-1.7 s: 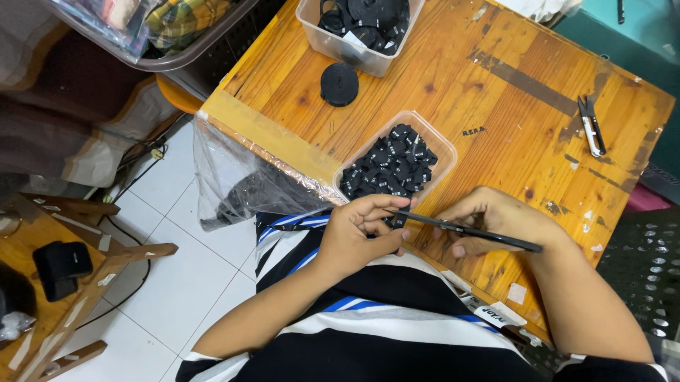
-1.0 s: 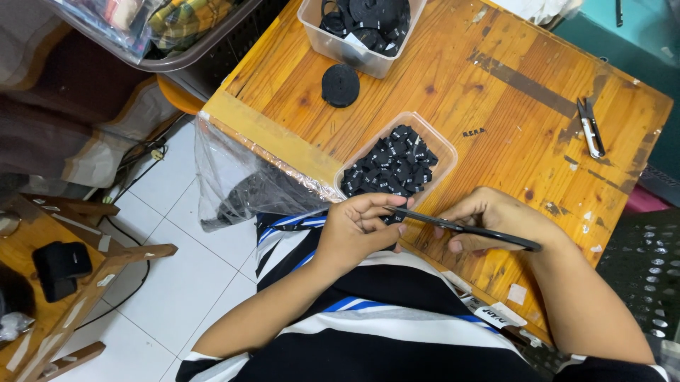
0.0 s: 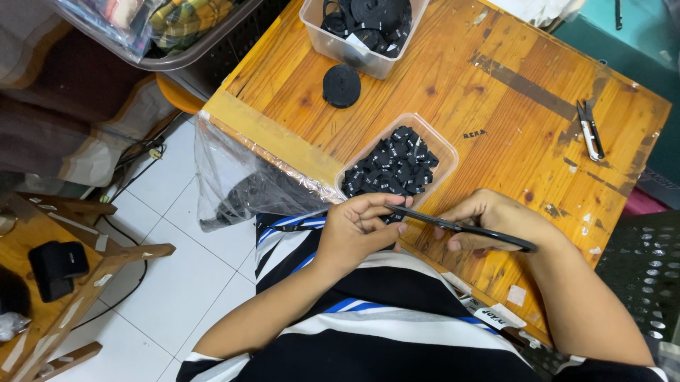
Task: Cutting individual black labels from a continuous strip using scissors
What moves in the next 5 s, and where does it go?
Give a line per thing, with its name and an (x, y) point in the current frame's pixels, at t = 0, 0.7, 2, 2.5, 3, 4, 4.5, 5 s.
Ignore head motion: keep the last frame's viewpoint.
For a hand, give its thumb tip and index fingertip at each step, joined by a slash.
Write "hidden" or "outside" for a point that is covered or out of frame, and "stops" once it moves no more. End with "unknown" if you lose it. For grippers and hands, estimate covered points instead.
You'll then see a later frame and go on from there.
large black scissors: (455, 226) (461, 195) (425, 235) (429, 225) (443, 190) (428, 205) (439, 201) (443, 168)
black label strip: (394, 218) (386, 226) (385, 237) (384, 237) (384, 240) (365, 235) (402, 226) (397, 211)
shallow clear tub of cut black labels: (395, 169) (395, 169) (395, 169) (395, 169) (394, 160) (389, 167) (369, 184) (368, 186)
left hand: (406, 231)/(406, 198) (399, 234)/(385, 173) (396, 246)/(339, 167) (394, 245)/(342, 169) (393, 249)/(352, 170) (400, 231)/(366, 172) (400, 236)/(382, 175) (403, 233)/(402, 220)
right hand: (445, 251)/(426, 233) (451, 214)/(443, 202) (419, 231)/(419, 257) (427, 208)/(421, 240) (447, 146)/(438, 217) (402, 216)/(404, 204) (405, 232)/(414, 201) (409, 200)/(423, 167)

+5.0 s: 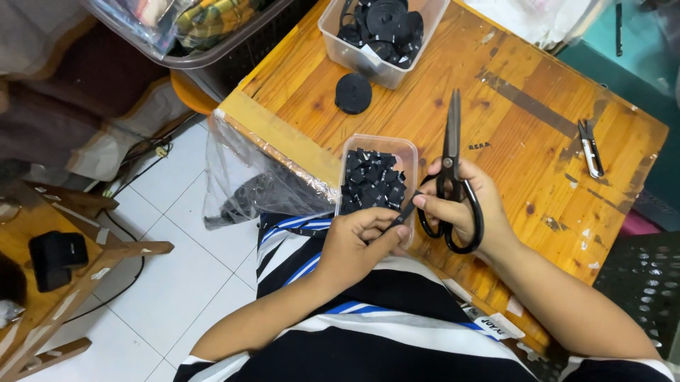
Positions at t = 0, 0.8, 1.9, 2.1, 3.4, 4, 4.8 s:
large black scissors: (450, 173) (450, 192) (455, 235) (451, 236) (438, 234) stops
black label strip: (405, 212) (384, 199) (380, 192) (383, 195) stops
shallow clear tub of cut black labels: (377, 187) (405, 193) stops
left hand: (410, 234)/(410, 220) (381, 208)/(384, 202) (370, 202)/(382, 186) (376, 204)/(386, 187) stops
right hand: (416, 203)/(432, 171) (434, 202)/(433, 190) (461, 251)/(422, 235) (452, 249)/(424, 246) (427, 246)/(406, 230) (425, 248)/(405, 232) (423, 253)/(406, 234)

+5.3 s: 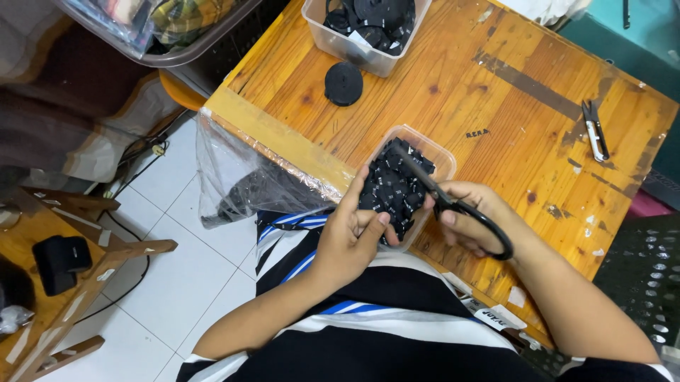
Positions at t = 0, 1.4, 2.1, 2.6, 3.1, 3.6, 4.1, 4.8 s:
large black scissors: (444, 201) (467, 178) (456, 231) (435, 228) (434, 227) (435, 228) (458, 200) (476, 182)
black label strip: (377, 215) (415, 212) (378, 192) (377, 194) (378, 196) (378, 196) (404, 218) (417, 211)
left hand: (384, 216)/(366, 169) (403, 226)/(412, 223) (375, 200)/(381, 196) (375, 201)/(382, 200) (375, 203)/(382, 200) (376, 203)/(382, 199) (402, 223)/(407, 227) (402, 226)/(407, 226)
right hand: (440, 214)/(426, 207) (431, 209)/(450, 168) (466, 254)/(427, 238) (431, 241)/(413, 237) (426, 235)/(417, 242) (423, 243)/(421, 245) (413, 226)/(432, 198) (431, 205)/(455, 179)

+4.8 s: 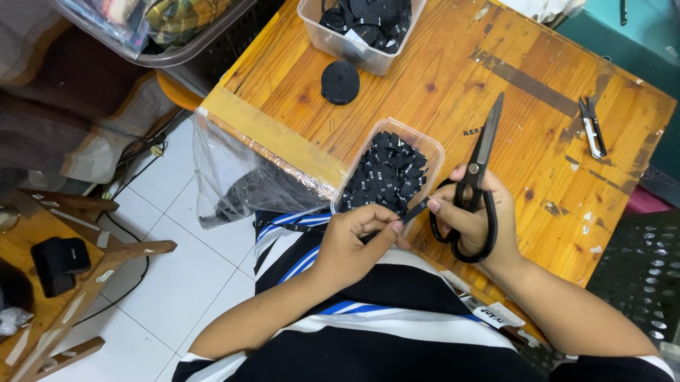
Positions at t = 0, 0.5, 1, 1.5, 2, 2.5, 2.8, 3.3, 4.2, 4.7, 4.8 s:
large black scissors: (473, 180) (441, 225) (432, 230) (426, 226) (427, 226) (426, 226) (426, 226) (426, 226) (453, 195) (464, 189) (468, 182)
black label strip: (414, 210) (370, 187) (374, 194) (376, 198) (376, 198) (376, 197) (376, 197) (375, 198) (403, 222) (412, 218) (416, 214)
left hand: (399, 225)/(405, 225) (364, 198)/(367, 192) (372, 201)/(376, 196) (375, 203)/(379, 200) (376, 202)/(380, 200) (375, 203)/(379, 201) (375, 203)/(379, 201) (374, 202)/(378, 200) (396, 216)/(400, 212) (404, 231)/(409, 226) (405, 229)/(410, 224)
right hand: (428, 204)/(452, 178) (451, 276)/(413, 233) (426, 247)/(408, 237) (418, 239)/(406, 237) (414, 238)/(405, 237) (413, 238)/(404, 236) (414, 238)/(402, 236) (414, 242)/(404, 237) (413, 219)/(423, 189) (419, 214)/(436, 184) (427, 209)/(444, 181)

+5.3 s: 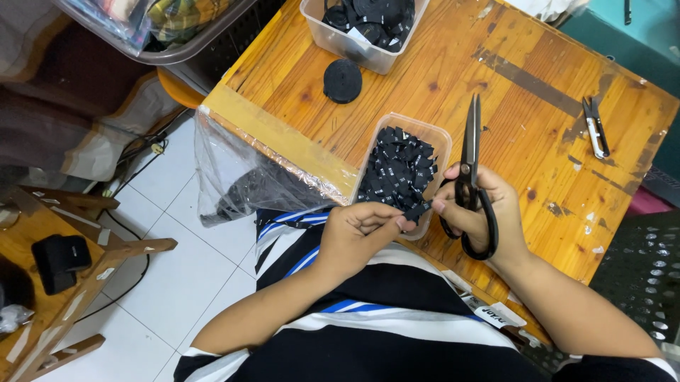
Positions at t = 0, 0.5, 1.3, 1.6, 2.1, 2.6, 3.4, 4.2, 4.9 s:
large black scissors: (467, 179) (450, 229) (440, 232) (432, 226) (429, 224) stops
black label strip: (418, 211) (376, 185) (384, 194) stops
left hand: (406, 222)/(407, 215) (371, 194)/(375, 193) (380, 199)/(384, 197) stops
right hand: (433, 206)/(447, 178) (453, 255)/(424, 242) (444, 250)/(418, 245) (434, 233)/(417, 243) (431, 223)/(415, 242) (435, 225)/(415, 241) (440, 219)/(413, 239) (431, 223)/(414, 240) (424, 224)/(415, 240)

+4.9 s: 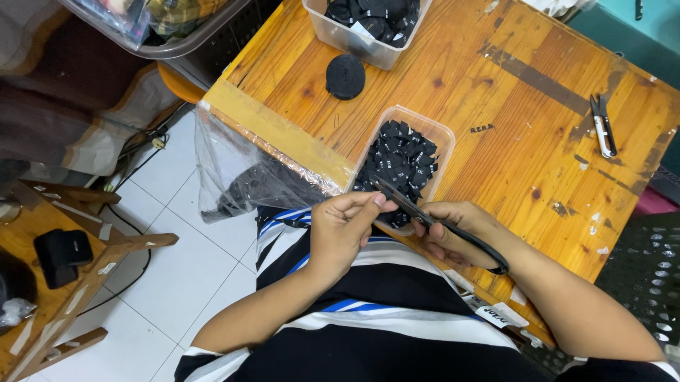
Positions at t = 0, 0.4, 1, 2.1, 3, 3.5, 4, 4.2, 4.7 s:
large black scissors: (431, 222) (431, 221) (431, 222) (432, 222) (432, 222) (436, 209) (440, 225) (464, 195) (458, 197)
black label strip: (385, 192) (384, 191) (384, 191) (381, 191) (381, 191) (380, 190) (382, 193) (388, 196) (414, 219)
shallow clear tub of cut black labels: (402, 168) (402, 168) (402, 168) (402, 168) (402, 168) (402, 168) (418, 187) (419, 186) (412, 179)
left hand: (381, 196)/(387, 192) (381, 196)/(387, 192) (380, 194)/(386, 193) (377, 196)/(384, 195) (377, 195)/(384, 195) (376, 193)/(383, 193) (382, 197)/(386, 194) (386, 200)/(391, 196) (409, 218)/(416, 220)
right hand: (427, 224)/(417, 239) (425, 225)/(417, 241) (422, 227)/(416, 240) (416, 233)/(415, 242) (412, 236)/(417, 244) (426, 217)/(405, 192) (433, 215)/(446, 271) (468, 199)/(434, 194) (417, 222)/(431, 191)

